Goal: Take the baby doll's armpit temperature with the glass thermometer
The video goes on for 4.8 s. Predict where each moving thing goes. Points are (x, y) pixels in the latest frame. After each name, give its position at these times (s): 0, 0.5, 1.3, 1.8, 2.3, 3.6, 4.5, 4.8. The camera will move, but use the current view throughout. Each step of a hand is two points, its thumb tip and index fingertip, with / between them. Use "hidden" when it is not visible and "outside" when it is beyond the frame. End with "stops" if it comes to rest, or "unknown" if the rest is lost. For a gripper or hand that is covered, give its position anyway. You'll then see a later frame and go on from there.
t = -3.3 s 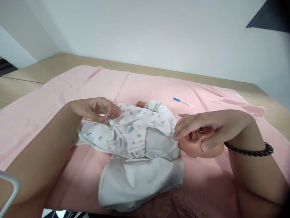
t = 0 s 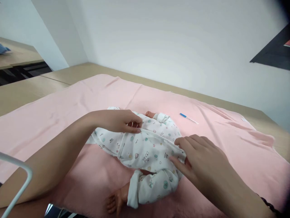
white patterned baby jacket: (152, 147) (156, 150) (158, 146) stops
left hand: (141, 130)/(133, 133) (163, 143)/(167, 130) (167, 144)/(168, 146) (166, 142)/(165, 145) (167, 145)/(168, 144) (165, 140)/(168, 142) (164, 143)/(166, 141) (162, 141)/(164, 139)
right hand: (174, 151)/(179, 149) (186, 148)/(178, 148) (182, 149)/(183, 156) (183, 146)/(184, 155) (188, 147)/(186, 154) (194, 151)/(190, 157) (189, 146)/(190, 155) (184, 146)/(191, 154)

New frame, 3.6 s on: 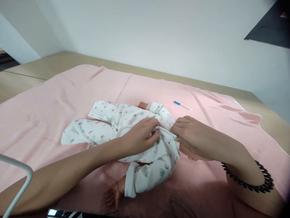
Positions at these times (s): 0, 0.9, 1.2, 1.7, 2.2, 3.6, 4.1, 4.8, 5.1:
left hand: (158, 131)/(162, 132) (158, 134)/(159, 131) (156, 132)/(158, 130) (155, 133)/(157, 128) (155, 133)/(159, 130) (151, 130)/(155, 131) (152, 134)/(156, 134) (153, 133)/(153, 134) (151, 133)/(151, 135)
right hand: (188, 138)/(184, 145) (183, 134)/(184, 142) (178, 134)/(185, 141) (166, 143)/(163, 139) (165, 143)/(167, 141) (165, 139)/(164, 138) (175, 134)/(175, 141) (152, 149)/(149, 140) (145, 154)/(144, 144)

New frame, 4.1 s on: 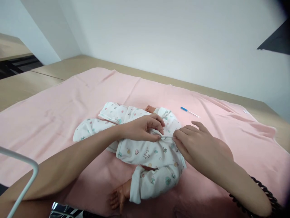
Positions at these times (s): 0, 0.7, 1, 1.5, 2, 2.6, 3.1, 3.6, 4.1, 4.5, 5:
left hand: (160, 139)/(164, 138) (161, 137)/(161, 139) (159, 138)/(159, 139) (157, 138)/(157, 138) (142, 132)/(144, 133) (142, 132)/(146, 139) (146, 139)/(147, 139) (144, 137)/(144, 136) (141, 138)/(141, 138) stops
right hand: (183, 140)/(183, 148) (159, 154)/(156, 144) (151, 159)/(151, 148) (149, 159)/(150, 150) (149, 163)/(143, 144) (149, 163)/(143, 144) (149, 163)/(143, 144) (149, 163)/(143, 144) (148, 161)/(142, 142) (147, 161)/(142, 142) (148, 164)/(142, 145)

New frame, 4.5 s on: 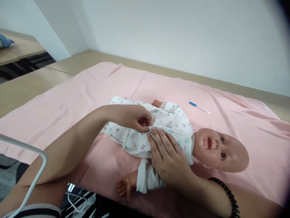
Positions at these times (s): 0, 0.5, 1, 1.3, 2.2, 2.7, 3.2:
white patterned baby jacket: (160, 133) (161, 133) (160, 133) (160, 133) (160, 132) (161, 134) (167, 135)
left hand: (148, 131)/(146, 132) (147, 131)/(148, 132) (148, 131)/(148, 134) (150, 130)/(147, 132) (149, 132)/(145, 130) (151, 128)/(144, 127) (181, 144)/(182, 119)
right hand: (154, 154)/(149, 136) (154, 157)/(149, 139) (154, 156)/(148, 138) (154, 156)/(148, 138) (154, 154)/(150, 136) (154, 156)/(148, 140) (152, 189)/(147, 161)

